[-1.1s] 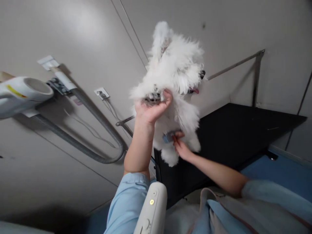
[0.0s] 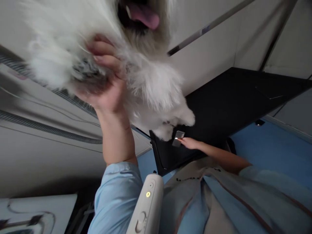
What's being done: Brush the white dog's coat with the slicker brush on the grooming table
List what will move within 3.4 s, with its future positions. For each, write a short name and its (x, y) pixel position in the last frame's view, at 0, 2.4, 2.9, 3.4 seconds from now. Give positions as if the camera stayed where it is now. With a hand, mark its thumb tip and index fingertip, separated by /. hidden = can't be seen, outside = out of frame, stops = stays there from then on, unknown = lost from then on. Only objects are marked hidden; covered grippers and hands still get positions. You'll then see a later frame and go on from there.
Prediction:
slicker brush: (179, 138) hidden (225, 160) (209, 147)
fluffy white dog: (139, 81) (182, 94) (200, 117) (210, 122)
left hand: (65, 57)/(74, 34) (176, 106)/(174, 110) (205, 154)/(203, 153) (205, 167)/(205, 167)
right hand: (179, 141)/(180, 143) (169, 127)/(168, 129) (213, 162)/(216, 167) (201, 155)/(201, 155)

